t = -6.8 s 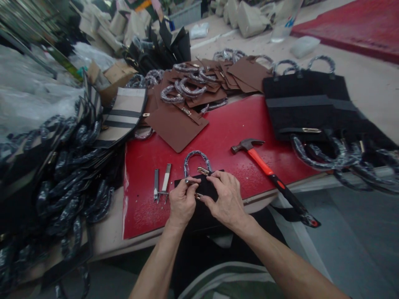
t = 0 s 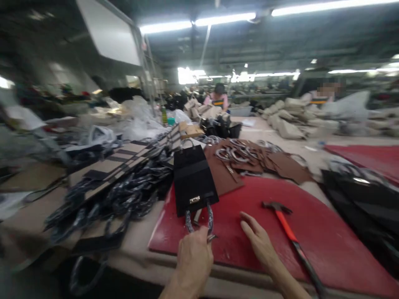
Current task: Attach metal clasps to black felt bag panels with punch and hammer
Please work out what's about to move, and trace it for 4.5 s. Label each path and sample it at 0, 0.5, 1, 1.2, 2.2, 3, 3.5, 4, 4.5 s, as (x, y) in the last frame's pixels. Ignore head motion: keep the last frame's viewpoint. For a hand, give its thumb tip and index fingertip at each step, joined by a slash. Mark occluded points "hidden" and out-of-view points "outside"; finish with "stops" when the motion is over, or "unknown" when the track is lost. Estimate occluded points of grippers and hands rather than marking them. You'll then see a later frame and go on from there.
black felt bag panel with handles: (193, 179) (241, 211) (240, 210) (241, 211) (239, 212) (239, 212) (240, 215) stops
wide flat steel punch with crosspiece: (198, 216) (198, 216) (198, 216) (198, 216) (199, 216) (191, 234) (203, 237) (206, 239) (208, 238)
thin metal awl: (211, 238) outside (218, 251) (212, 245) (185, 217) stops
left hand: (204, 237)/(207, 238) outside (222, 252)/(222, 253) (195, 217)/(192, 218) (208, 221)/(205, 224) (211, 239)/(210, 234) (220, 243)/(220, 240) (222, 246)/(222, 242) (224, 247)/(225, 242)
right hand: (243, 224)/(241, 216) (261, 242)/(262, 226) (244, 258)/(240, 240) (250, 260)/(246, 244) (249, 265)/(251, 256) (250, 267)/(246, 250) (254, 271)/(253, 251) outside/(285, 296) (261, 290)/(251, 284)

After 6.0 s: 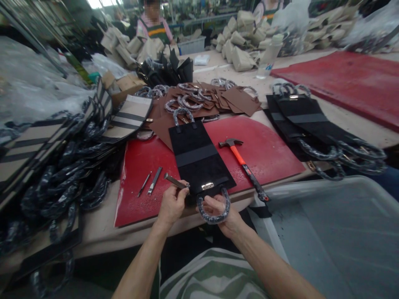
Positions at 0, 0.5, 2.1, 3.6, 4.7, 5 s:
red-handled claw hammer: (244, 165) (244, 165) (244, 165) (258, 181) (247, 179) (247, 179)
wide flat steel punch with crosspiece: (176, 182) (172, 178) (186, 185) (193, 185) (181, 187) (179, 190)
left hand: (186, 188)/(188, 185) (182, 184)/(184, 183) (192, 191)/(193, 187) (194, 192)/(195, 190) (191, 190)/(191, 187) (189, 195)/(190, 191)
right hand: (205, 197)/(204, 202) (190, 199)/(192, 200) (221, 216)/(218, 219) (259, 189)/(262, 196) (228, 195)/(237, 191) (226, 203)/(233, 200)

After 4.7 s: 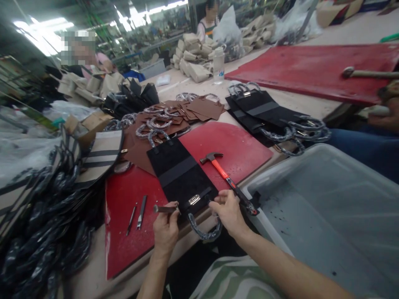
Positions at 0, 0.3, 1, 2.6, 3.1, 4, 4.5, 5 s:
red-handled claw hammer: (228, 179) (228, 179) (228, 179) (228, 179) (228, 179) (226, 178) (246, 165) (231, 200)
black felt bag panel with handles: (180, 174) (181, 175) (176, 177) (171, 177) (167, 177) (171, 179) stops
wide flat steel punch with crosspiece: (166, 209) (164, 213) (178, 186) (174, 190) (179, 188) (192, 190) (195, 189) (195, 191)
left hand: (175, 210)/(176, 205) (175, 215)/(176, 210) (189, 192)/(191, 189) (186, 192)/(187, 189) (189, 194)/(192, 190) (196, 198)/(197, 195) stops
right hand: (211, 201)/(220, 193) (210, 210)/(218, 204) (201, 204)/(201, 200) (196, 203)/(198, 206) (193, 206)/(199, 209) (229, 187)/(229, 183) (228, 179)/(237, 183) (225, 195)/(238, 202)

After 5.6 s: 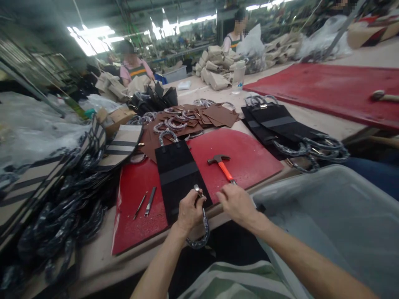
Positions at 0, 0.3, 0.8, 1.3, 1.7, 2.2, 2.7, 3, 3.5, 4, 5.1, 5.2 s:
wide flat steel punch with crosspiece: (198, 191) (189, 188) (134, 194) (133, 204) stops
narrow dark steel punch: (150, 201) (150, 201) (150, 201) (150, 201) (150, 201) (150, 201) (150, 201) (150, 201) (150, 201) (153, 193) (179, 199) (180, 201)
left hand: (202, 196)/(203, 193) (198, 191)/(199, 189) (143, 201)/(139, 212) (180, 211)/(180, 207) (172, 219)/(180, 217) (175, 225)/(182, 212) (177, 219)/(183, 207) (169, 219)/(173, 205) (149, 198)/(146, 200) (157, 192)/(154, 195) (183, 201)/(184, 198) (184, 202)/(186, 199)
right hand: (219, 193)/(222, 195) (205, 213)/(208, 203) (207, 207)/(213, 202) (206, 198)/(204, 200) (207, 203)/(207, 205) (204, 212)/(199, 203) (203, 207)/(199, 196) (203, 206)/(199, 195) (202, 205)/(198, 195) (202, 207)/(198, 196) stops

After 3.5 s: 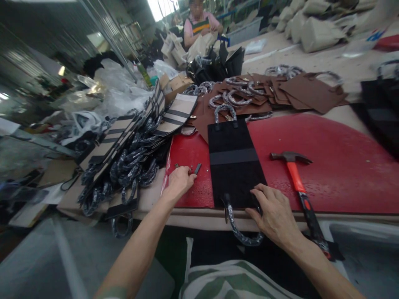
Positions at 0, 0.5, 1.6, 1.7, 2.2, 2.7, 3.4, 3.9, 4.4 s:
red-handled claw hammer: (301, 193) (301, 193) (301, 193) (301, 193) (301, 193) (301, 193) (345, 186) hidden (306, 199)
narrow dark steel punch: (196, 170) (201, 172) (228, 190) (228, 191) (228, 190) (233, 193) (238, 189) stops
left hand: (194, 174)/(191, 176) (206, 173)/(201, 174) (232, 194)/(233, 191) (233, 195)/(235, 192) (236, 196)/(237, 192) (237, 198)/(240, 195) stops
right hand: (252, 205)/(251, 193) (251, 208)/(251, 195) (251, 209)/(251, 196) (251, 209)/(251, 196) (251, 210)/(252, 195) (267, 208)/(270, 193) (325, 190)/(323, 205) unknown

